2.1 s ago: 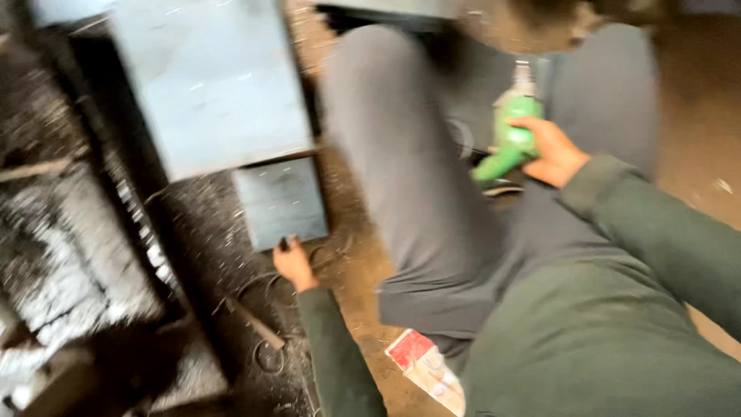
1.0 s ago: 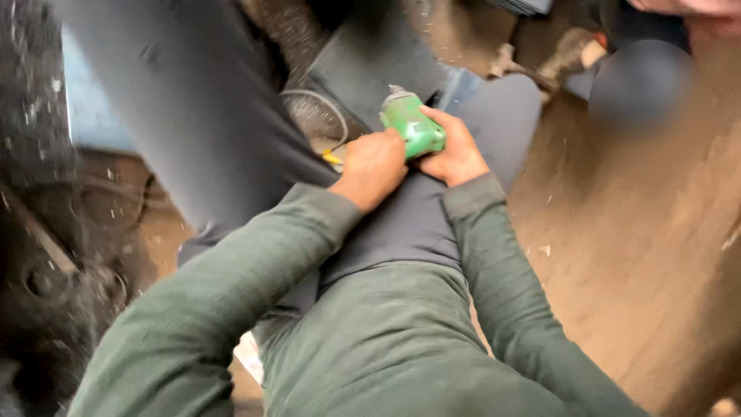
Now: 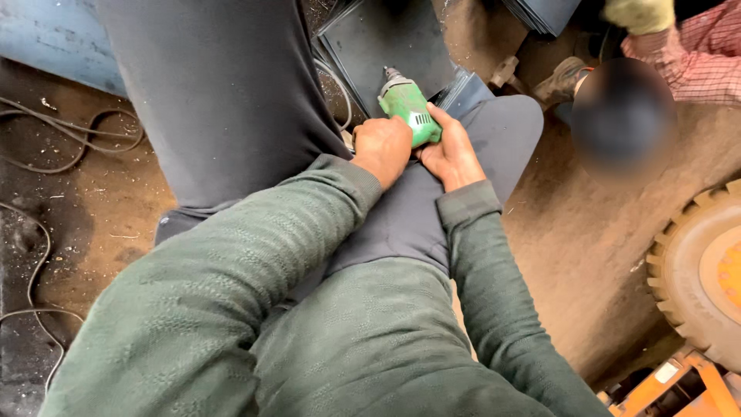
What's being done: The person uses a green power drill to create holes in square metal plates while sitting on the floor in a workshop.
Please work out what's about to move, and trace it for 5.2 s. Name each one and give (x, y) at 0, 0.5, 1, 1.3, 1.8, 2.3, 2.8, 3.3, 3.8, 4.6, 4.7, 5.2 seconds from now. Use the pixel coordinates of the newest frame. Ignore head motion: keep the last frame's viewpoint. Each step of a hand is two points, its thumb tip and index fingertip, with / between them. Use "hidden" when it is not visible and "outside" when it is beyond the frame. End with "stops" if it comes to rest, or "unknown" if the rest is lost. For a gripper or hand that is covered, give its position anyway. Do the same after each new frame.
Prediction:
green power drill: (410, 110) (407, 110) (410, 109) (409, 109) (409, 110) (406, 108) (395, 81) (406, 74) (416, 73) (418, 67) stops
left hand: (393, 149)/(390, 133) (394, 146)/(393, 139) (393, 144)/(390, 130) (393, 145)/(391, 133) (395, 143)/(393, 134) (395, 137)/(388, 117) (404, 116)/(398, 80) (412, 128)/(405, 87) (421, 135)/(414, 107) (422, 132)/(414, 113) (421, 131)/(413, 113) (418, 133)/(411, 121)
right hand: (432, 104)/(413, 105) (430, 104)/(413, 106) (432, 103)/(414, 105) (431, 103)/(415, 105) (431, 100)/(413, 103) (428, 98)/(414, 103) (415, 58)/(412, 57) (418, 59)/(418, 63) (429, 61)/(429, 63) (428, 54)/(428, 54) stops

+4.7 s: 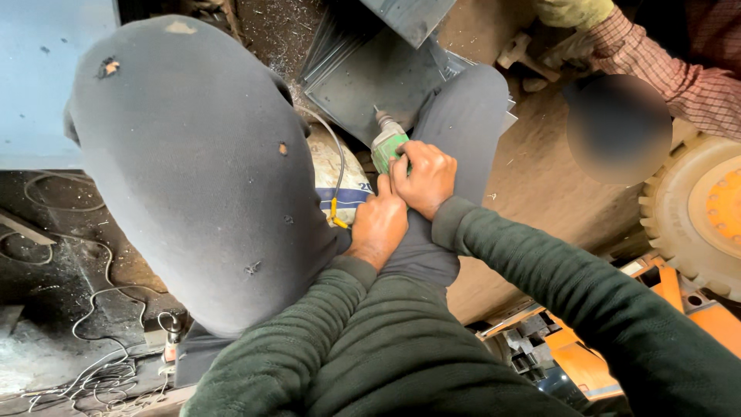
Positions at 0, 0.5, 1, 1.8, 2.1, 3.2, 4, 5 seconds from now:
green power drill: (393, 148) (390, 150) (390, 151) (406, 172) (401, 167) (403, 168) (393, 165) (392, 143)
left hand: (397, 205)/(390, 183) (395, 206)/(388, 190) (400, 196)/(394, 179) (402, 194)/(406, 170) (401, 190)/(403, 165) (402, 190)/(404, 163) (402, 195)/(394, 163) (402, 193)/(394, 155)
right hand: (400, 156)/(401, 154) (397, 157)/(400, 156) (399, 153)/(404, 156) (440, 170)/(433, 158) (437, 170)/(430, 157) (439, 173)/(429, 158) (426, 167)/(420, 160) (424, 152)/(414, 148)

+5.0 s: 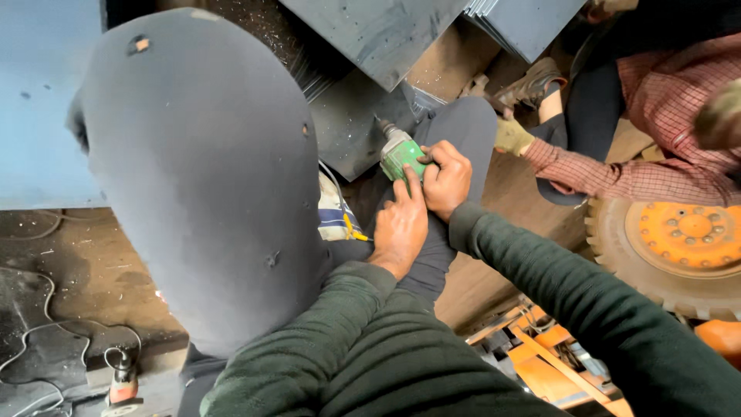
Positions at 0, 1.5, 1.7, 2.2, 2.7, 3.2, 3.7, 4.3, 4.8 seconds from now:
green power drill: (403, 156) (407, 157) (406, 151) (407, 150) (416, 155) (401, 142) (380, 145) (378, 140) (373, 142)
left hand: (411, 202)/(404, 167) (415, 203)/(406, 166) (415, 201)/(406, 163) (416, 191)/(410, 154) (417, 199)/(419, 164) (412, 176)/(411, 146) (398, 179)/(387, 150) (396, 174)/(385, 142) (390, 177)/(382, 144)
right hand: (435, 165)/(425, 161) (433, 164)/(427, 162) (434, 162)/(427, 160) (440, 145)/(435, 141) (450, 143)/(445, 130) (429, 139)/(426, 124) (407, 140)/(403, 126) stops

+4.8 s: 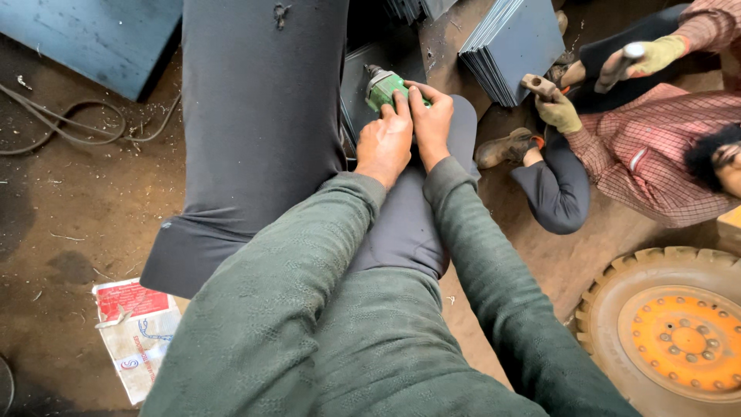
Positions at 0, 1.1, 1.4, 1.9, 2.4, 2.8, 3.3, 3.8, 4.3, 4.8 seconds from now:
green power drill: (387, 93) (367, 88) (372, 73) (390, 80) (408, 86) (411, 84) (416, 81) (413, 83) (413, 82) (416, 75)
left hand: (397, 133)/(394, 90) (393, 96)/(391, 97) (391, 94)/(390, 92) (406, 67)/(394, 65) (379, 85)/(382, 68) (373, 88)/(375, 70) (383, 81)/(385, 67) (382, 84)/(383, 67) (379, 87)/(379, 67) (386, 78)/(388, 59)
right hand: (413, 89)/(409, 83) (411, 87)/(408, 90) (421, 79)/(416, 80) (436, 70)/(426, 65) (407, 71)/(405, 60) (415, 70)/(412, 58) (417, 66)/(415, 56) (414, 65)/(414, 56) (414, 63)/(413, 55) (416, 54)/(414, 47)

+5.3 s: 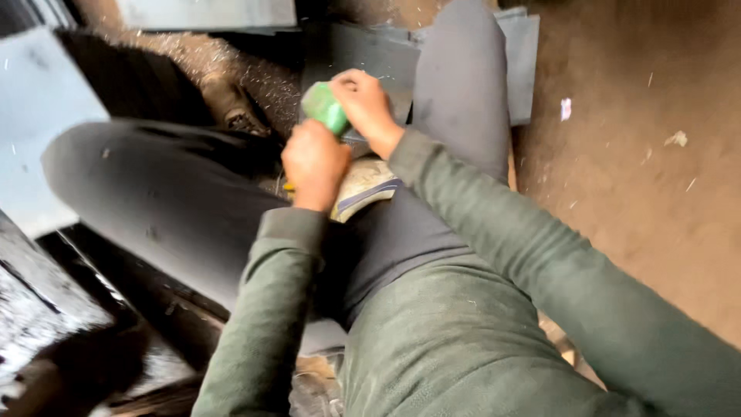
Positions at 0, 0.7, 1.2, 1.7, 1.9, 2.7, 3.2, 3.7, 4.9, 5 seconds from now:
green power drill: (325, 110) (347, 110) (335, 93) (328, 90) (327, 89) (325, 88) (322, 88) (316, 86) (299, 81) (301, 81)
left hand: (334, 145)/(320, 139) (379, 138)/(357, 134) (376, 123)/(353, 124) (368, 113)/(347, 119) (367, 109)/(345, 116) (368, 106)/(345, 115) (366, 105)/(345, 114) (363, 100)/(339, 111) (361, 104)/(298, 83) (364, 105)/(302, 83)
right hand: (333, 86)/(333, 81) (353, 89)/(349, 83) (339, 72)/(335, 66) (331, 69)/(328, 62) (328, 68)/(325, 62) (326, 65)/(323, 60) (322, 67)/(320, 61) (309, 61)/(308, 61) (293, 59)/(295, 64) (294, 59)/(296, 63)

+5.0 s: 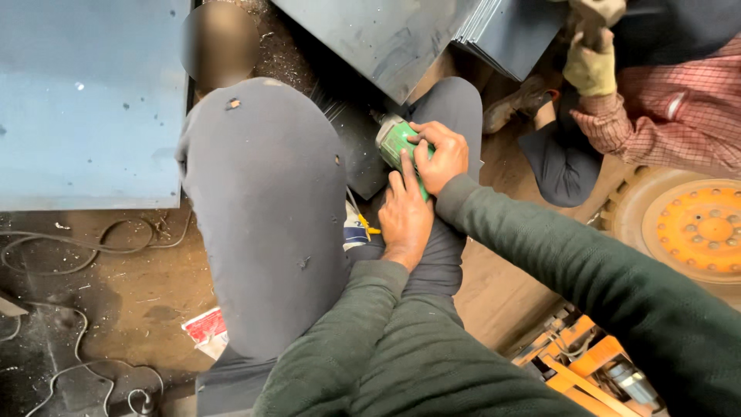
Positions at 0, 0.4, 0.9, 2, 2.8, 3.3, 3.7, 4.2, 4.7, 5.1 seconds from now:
green power drill: (401, 146) (406, 140) (407, 137) (405, 141) (405, 144) (404, 140) (408, 142) (418, 179) (424, 237) (419, 225)
left hand: (429, 199)/(401, 149) (434, 200)/(406, 147) (434, 199)/(408, 144) (434, 202)/(406, 149) (434, 202)/(406, 150) (434, 192)/(407, 144) (433, 188)/(404, 144) (420, 204)/(415, 165) (416, 244)/(414, 216) (275, 109)/(263, 99)
right hand: (422, 141)/(414, 138) (427, 140)/(421, 136) (429, 137)/(422, 135) (426, 139)/(419, 137) (426, 142)/(421, 141) (428, 134)/(420, 128) (425, 122)/(419, 116) (463, 174)/(429, 163) (442, 234)/(419, 216) (443, 223)/(418, 202)

